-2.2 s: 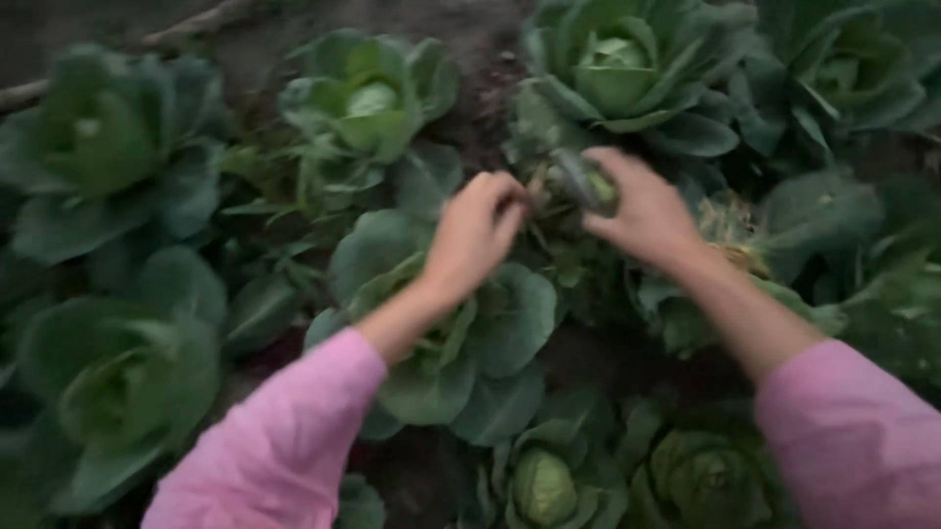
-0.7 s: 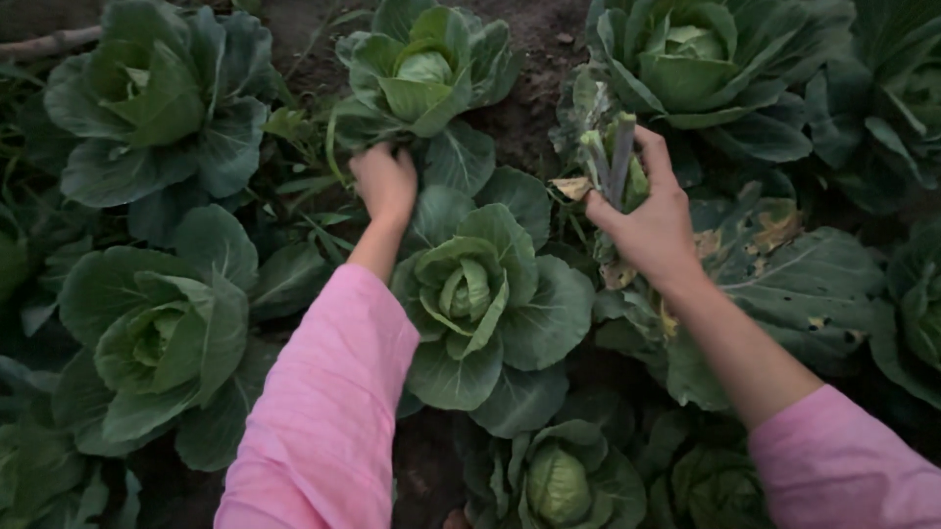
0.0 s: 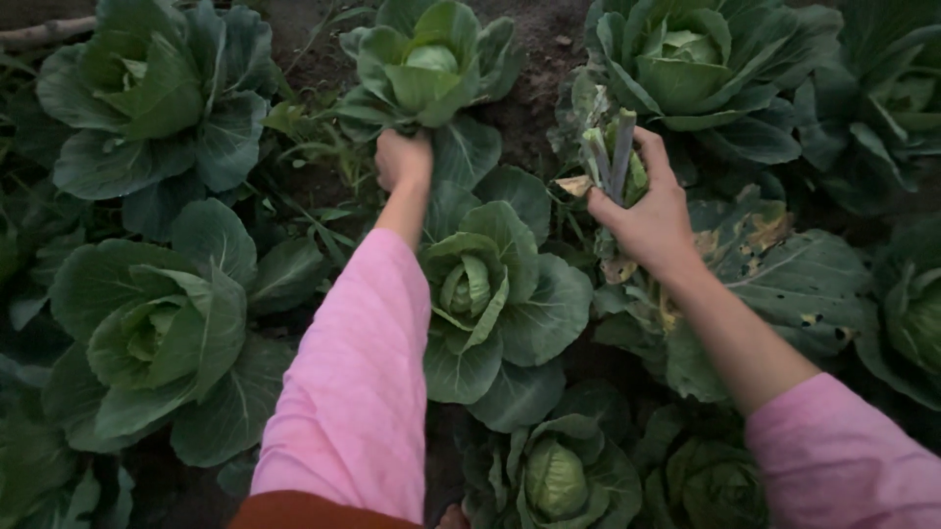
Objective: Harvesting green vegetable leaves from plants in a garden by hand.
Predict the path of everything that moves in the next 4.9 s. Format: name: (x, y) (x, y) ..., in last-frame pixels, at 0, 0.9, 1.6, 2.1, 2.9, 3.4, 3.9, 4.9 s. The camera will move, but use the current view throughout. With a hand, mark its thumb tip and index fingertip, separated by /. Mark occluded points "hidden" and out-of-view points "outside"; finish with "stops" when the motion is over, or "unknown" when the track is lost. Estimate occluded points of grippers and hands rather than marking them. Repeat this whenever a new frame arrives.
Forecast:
bunch of wilted leaves and stalks: (647, 242) (637, 248) (492, 297) (480, 297) (488, 303) (555, 285) (707, 291) (751, 305)
left hand: (427, 128)/(403, 129) (398, 170)/(409, 163) (435, 269)/(420, 218) (284, 345)/(263, 296) (252, 377)/(235, 308) (297, 317)/(282, 274) (541, 255)/(527, 187) (522, 330)/(507, 252)
right hand: (590, 194)/(623, 129) (582, 196)/(632, 114) (413, 255)/(461, 155) (419, 252)/(473, 171) (432, 253)/(482, 175) (499, 218)/(558, 140) (726, 190)/(742, 152) (786, 223)/(781, 202)

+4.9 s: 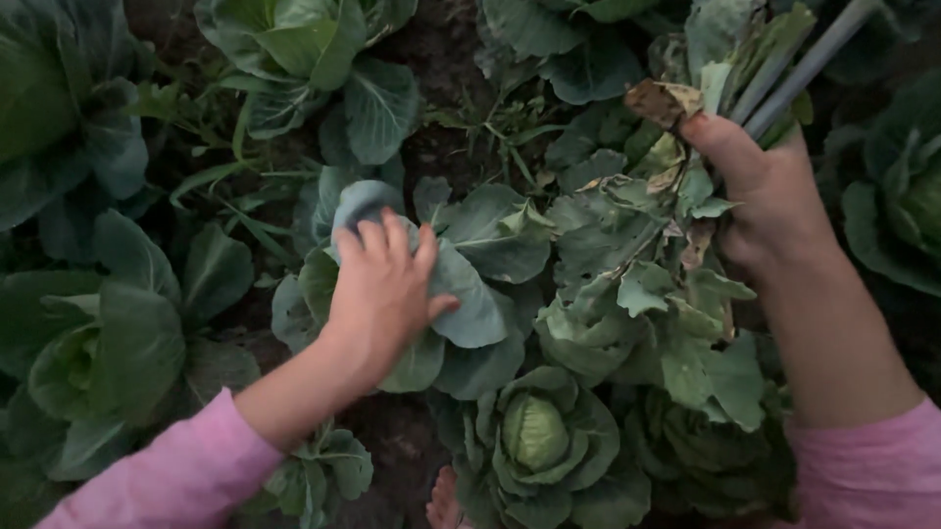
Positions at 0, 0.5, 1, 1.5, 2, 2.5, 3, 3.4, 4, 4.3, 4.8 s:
bunch of wilted leaves and stalks: (676, 228) (660, 232) (693, 237) (694, 241) (671, 239) (558, 233) (524, 246) (515, 229) (500, 230) (490, 234) (468, 241)
left hand: (453, 303)/(419, 224) (449, 185)/(446, 184) (434, 213)/(425, 197) (429, 223)/(432, 225) (500, 147)/(520, 142) (607, 182)/(551, 107) (535, 148)/(524, 132) (491, 146)/(492, 146) (467, 143)/(476, 153) (452, 155)/(460, 159) (425, 161)/(434, 158)
right hand: (695, 125)/(693, 99) (670, 128)/(673, 101) (734, 133)/(714, 128) (726, 142)/(714, 123) (691, 136)/(694, 111) (541, 162)/(624, 86) (497, 223)/(539, 55) (642, 69)/(626, 51) outside (542, 50)/outside (541, 51)/(504, 26)

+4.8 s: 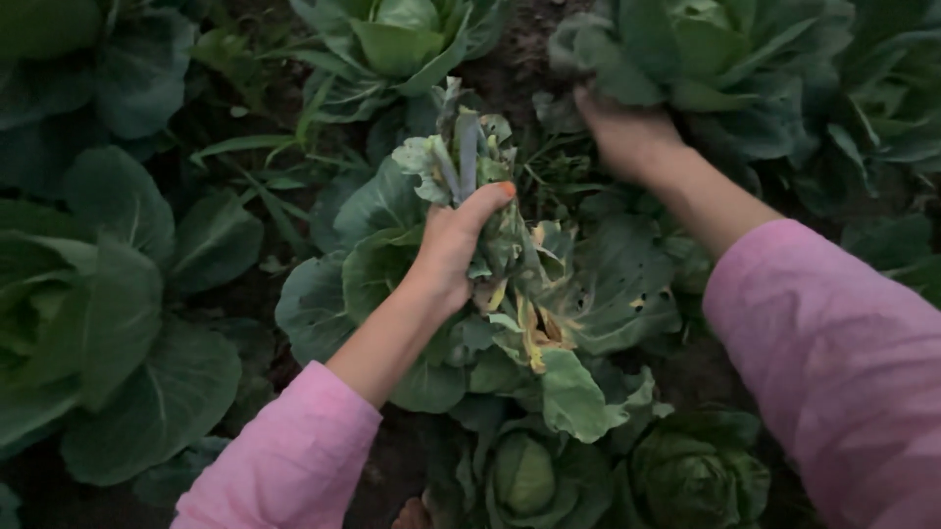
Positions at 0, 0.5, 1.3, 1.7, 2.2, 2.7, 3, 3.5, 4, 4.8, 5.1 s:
bunch of wilted leaves and stalks: (512, 276) (506, 273) (505, 264) (506, 267) (493, 254) (508, 269) (515, 269) (663, 262) (699, 262) (687, 265) (672, 255)
left hand: (502, 190)/(503, 188) (498, 192)/(502, 189) (490, 185)/(501, 188) (493, 184)/(503, 190) (473, 177)/(487, 185) (505, 187)/(508, 190) (515, 179)/(511, 187) (733, 184)/(675, 156) (758, 219)/(727, 171) (743, 226)/(712, 190) (730, 219)/(696, 176)
right hand: (603, 127)/(579, 92) (584, 128)/(570, 110) (521, 216)/(513, 185) (564, 81)/(561, 51) (613, 114)/(618, 62) (675, 178)/(669, 124) (930, 291)/outside outside/(915, 158) (808, 96)/(886, 78) (854, 104)/(888, 112) (837, 113)/(878, 111)

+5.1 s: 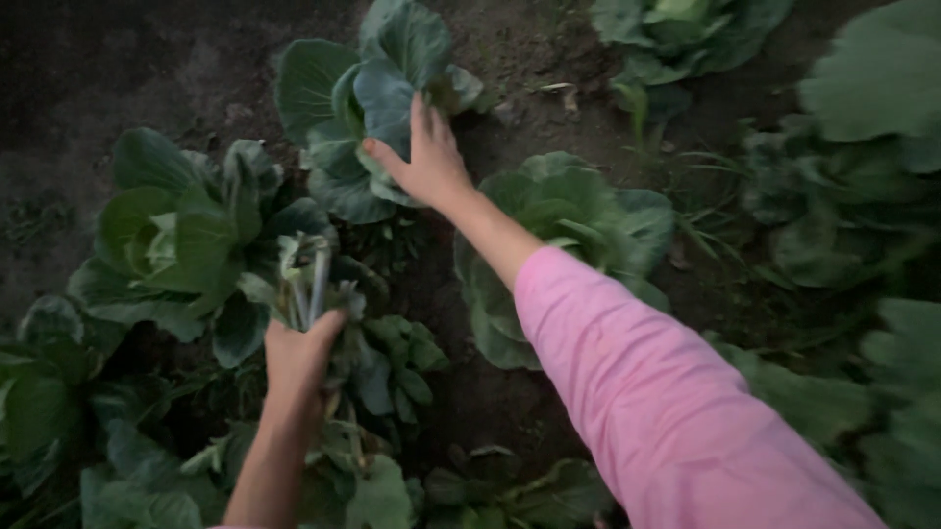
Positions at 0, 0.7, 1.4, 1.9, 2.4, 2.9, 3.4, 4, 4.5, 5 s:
bunch of wilted leaves and stalks: (326, 375) (335, 361) (334, 353) (331, 362) (276, 453) (311, 478) (370, 458) (480, 380) (539, 344) (534, 342)
small wilted cabbage leaf: (463, 88) (463, 88) (484, 120) (522, 95) (173, 388) hidden hidden hidden hidden hidden
left hand: (342, 311)/(310, 295) (344, 301)/(314, 278) (348, 296)/(319, 274) (342, 299)/(317, 275) (287, 396)/(247, 351) (326, 430)/(298, 381) (395, 411)/(362, 366) (526, 341)/(501, 301) (604, 326)/(574, 260) (608, 329)/(572, 259)
right hand: (369, 145)/(426, 86) (469, 117)/(469, 114) (462, 124)/(442, 125) (498, 88)/(505, 96) (326, 288)/(297, 227) (352, 418)/(245, 316) (512, 331)/(467, 250) (852, 247)/(840, 180) (828, 213)/(834, 178) (875, 244)/(858, 210)

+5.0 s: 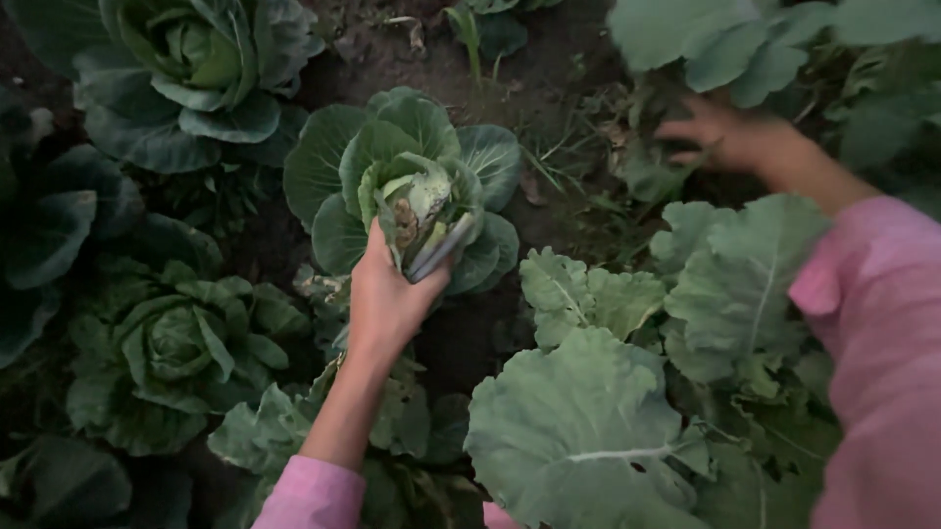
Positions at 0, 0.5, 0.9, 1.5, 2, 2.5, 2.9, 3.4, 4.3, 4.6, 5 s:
bunch of wilted leaves and stalks: (382, 287) (382, 293) (374, 298) (390, 289) (392, 291) (387, 285) (326, 331) (301, 325) (468, 243) (472, 234) (471, 236)
left hand: (449, 261)/(407, 201) (445, 268)/(406, 209) (439, 271)/(402, 217) (446, 265)/(412, 225) (450, 268)/(415, 223) (442, 262)/(390, 207) (363, 284)/(332, 253) (342, 272)/(264, 219) (545, 240)/(516, 156) (553, 236)/(525, 157) (545, 241)/(495, 159)
right hand: (673, 161)/(658, 134) (611, 180)/(597, 176) (634, 135)/(621, 92) (650, 96)/(640, 96) (643, 104)/(644, 85) (629, 115)/(622, 103) (406, 176)/(390, 165) (331, 192)/(288, 207) (679, 185)/(686, 175) (659, 184)/(671, 157) (660, 182)/(665, 179)

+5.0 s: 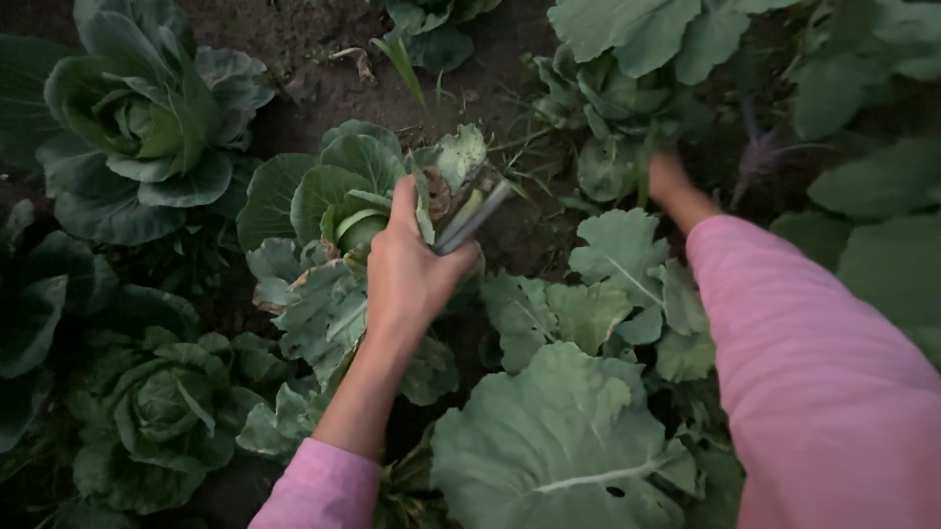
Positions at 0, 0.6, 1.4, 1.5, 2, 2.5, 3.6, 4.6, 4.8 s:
bunch of wilted leaves and stalks: (394, 253) (383, 264) outside outside outside outside outside hidden hidden
left hand: (470, 247)/(408, 171) (454, 248)/(392, 174) outside outside outside outside outside unknown
right hand: (626, 163)/(630, 160) (636, 137)/(639, 132) outside outside outside outside outside unknown

